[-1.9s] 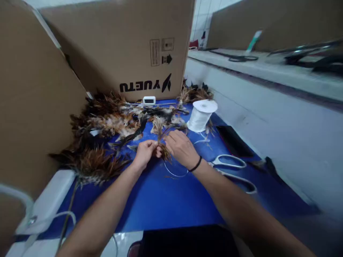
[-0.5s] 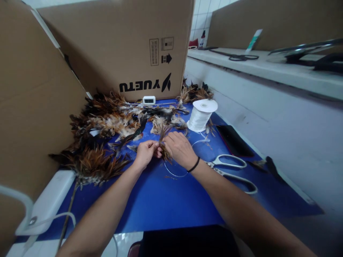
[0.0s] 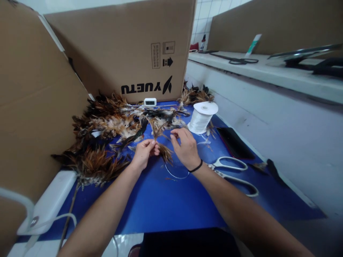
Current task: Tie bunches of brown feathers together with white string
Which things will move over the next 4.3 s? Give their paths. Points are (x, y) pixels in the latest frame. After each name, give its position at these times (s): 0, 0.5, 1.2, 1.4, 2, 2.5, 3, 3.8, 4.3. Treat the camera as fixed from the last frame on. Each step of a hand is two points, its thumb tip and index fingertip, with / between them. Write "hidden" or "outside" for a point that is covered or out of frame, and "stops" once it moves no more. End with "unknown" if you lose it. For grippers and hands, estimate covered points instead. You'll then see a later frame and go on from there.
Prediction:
bunch of brown feathers: (156, 131) (146, 130) (159, 136) (161, 137) (165, 142) (166, 142) (164, 140) (165, 143) (163, 142)
left hand: (158, 141)/(157, 144) (149, 136)/(149, 138) (160, 142)/(158, 145) (160, 143)/(159, 146) (163, 145)/(162, 148) (164, 147)/(163, 151) (162, 145)/(161, 148) (163, 146)/(163, 150) (161, 144)/(160, 148)
right hand: (173, 136)/(170, 134) (164, 146)/(165, 149) (166, 143)/(165, 146) (165, 143)/(163, 144) (167, 140)/(165, 143) (166, 146)/(166, 146) (169, 140)/(170, 141) (169, 143)/(167, 143) (165, 144)/(166, 146)

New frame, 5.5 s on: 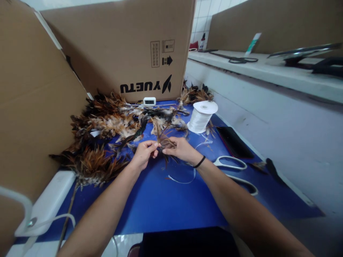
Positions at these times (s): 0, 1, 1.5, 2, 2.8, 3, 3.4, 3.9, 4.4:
bunch of brown feathers: (163, 139) (161, 134) (163, 135) (163, 135) (163, 135) (163, 134) (161, 133) (151, 128) (151, 128)
left hand: (161, 143)/(160, 146) (159, 142)/(160, 144) (163, 145)/(163, 147) (164, 145)/(163, 149) (164, 145)/(163, 148) (164, 145)/(163, 148) (162, 144)/(161, 147) (154, 138)/(153, 140) (154, 138)/(154, 141)
right hand: (164, 151)/(163, 147) (164, 143)/(163, 141) (165, 141)/(168, 145) (165, 140)/(167, 141) (164, 141)/(165, 142) (165, 141)/(165, 143) (168, 139)/(167, 139) (169, 147)/(171, 146) (170, 142)/(169, 141)

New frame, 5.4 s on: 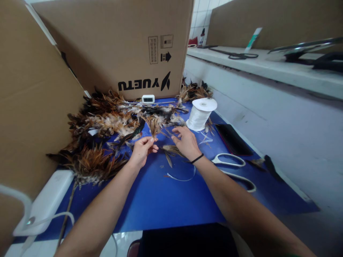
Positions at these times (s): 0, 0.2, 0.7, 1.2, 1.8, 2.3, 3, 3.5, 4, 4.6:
bunch of brown feathers: (154, 128) (152, 127) (164, 134) (160, 132) (158, 132) (163, 140) (164, 137) (165, 137) (165, 137) (157, 130)
left hand: (157, 139)/(157, 140) (155, 138)/(155, 140) (163, 144)/(162, 147) (161, 142)/(158, 145) (160, 141)/(157, 145) (161, 142)/(160, 145) (162, 142)/(160, 148) (160, 143)/(160, 149) (161, 146)/(161, 153) (157, 140)/(156, 144)
right hand: (173, 136)/(171, 134) (166, 152)/(170, 154) (167, 148)/(168, 152) (172, 140)/(173, 143) (174, 139)/(175, 141) (173, 142)/(173, 144) (165, 143)/(165, 146) (167, 141)/(167, 144) (166, 143)/(165, 146) (173, 130)/(172, 134)

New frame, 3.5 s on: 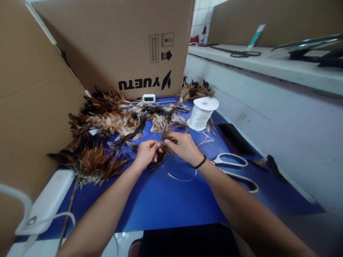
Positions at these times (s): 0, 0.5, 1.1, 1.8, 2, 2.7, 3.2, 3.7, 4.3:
bunch of brown feathers: (166, 136) (166, 136) (158, 129) (151, 125) (151, 125) (157, 129) (161, 132) (162, 133) (159, 132)
left hand: (161, 143)/(161, 149) (162, 146)/(162, 153) (158, 140)/(157, 144) (154, 137)/(154, 139) (154, 136)/(153, 140) (159, 141)/(158, 145) (162, 145)/(160, 150) (162, 145)/(161, 150) (158, 141)/(157, 145)
right hand: (168, 141)/(168, 144) (167, 143)/(166, 146) (174, 129)/(173, 133) (157, 161)/(156, 159) (157, 154)/(157, 156) (170, 137)/(164, 138) (168, 138)/(164, 141) (164, 143)/(164, 143) (179, 130)/(173, 126)

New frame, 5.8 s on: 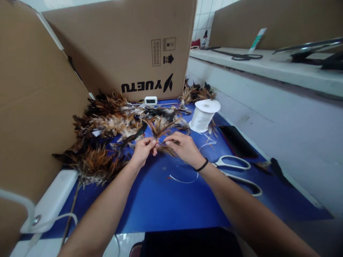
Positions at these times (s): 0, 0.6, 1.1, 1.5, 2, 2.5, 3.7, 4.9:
bunch of brown feathers: (158, 131) (161, 131) (162, 132) (162, 131) (163, 131) (168, 132) (167, 134) (174, 142)
left hand: (159, 140)/(158, 144) (161, 142)/(160, 146) (162, 143)/(161, 148) (161, 142)/(160, 147) (160, 140)/(160, 147) (161, 143)/(163, 145) (160, 142)/(161, 149) (169, 150)/(164, 158)
right hand: (167, 142)/(164, 142) (170, 139)/(166, 141) (169, 141)/(166, 143) (168, 140)/(166, 136) (160, 144)/(160, 148) (163, 141)/(164, 144) (164, 142)/(166, 138) (166, 152)/(167, 153)

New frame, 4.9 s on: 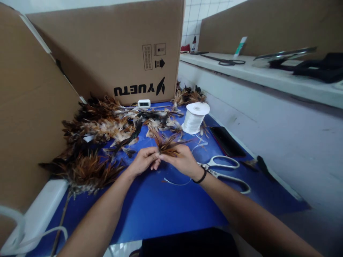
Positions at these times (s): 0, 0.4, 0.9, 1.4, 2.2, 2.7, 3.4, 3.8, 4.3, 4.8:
bunch of brown feathers: (167, 145) (168, 146) (169, 145) (170, 144) (153, 130) (154, 130) (166, 139) (170, 142) (169, 143) (173, 153)
white string: (187, 183) (187, 183) (187, 183) (187, 183) (187, 183) (194, 152) (197, 148) (195, 147) (190, 141) (165, 151)
left hand: (162, 154)/(158, 161) (163, 155)/(159, 163) (163, 155)/(161, 162) (163, 154)/(160, 161) (150, 144)/(150, 148) (151, 143)/(151, 147) (161, 148)/(161, 154) (163, 151)/(163, 158) (160, 152)/(162, 156) (160, 156)/(165, 157)
right hand: (160, 155)/(161, 157) (161, 156)/(162, 155) (163, 155)/(164, 155) (162, 155)/(163, 154) (175, 168)/(174, 167) (170, 172)/(172, 177) (172, 152)/(170, 154) (168, 154)/(168, 158) (169, 153)/(168, 157) (168, 148)/(171, 148)

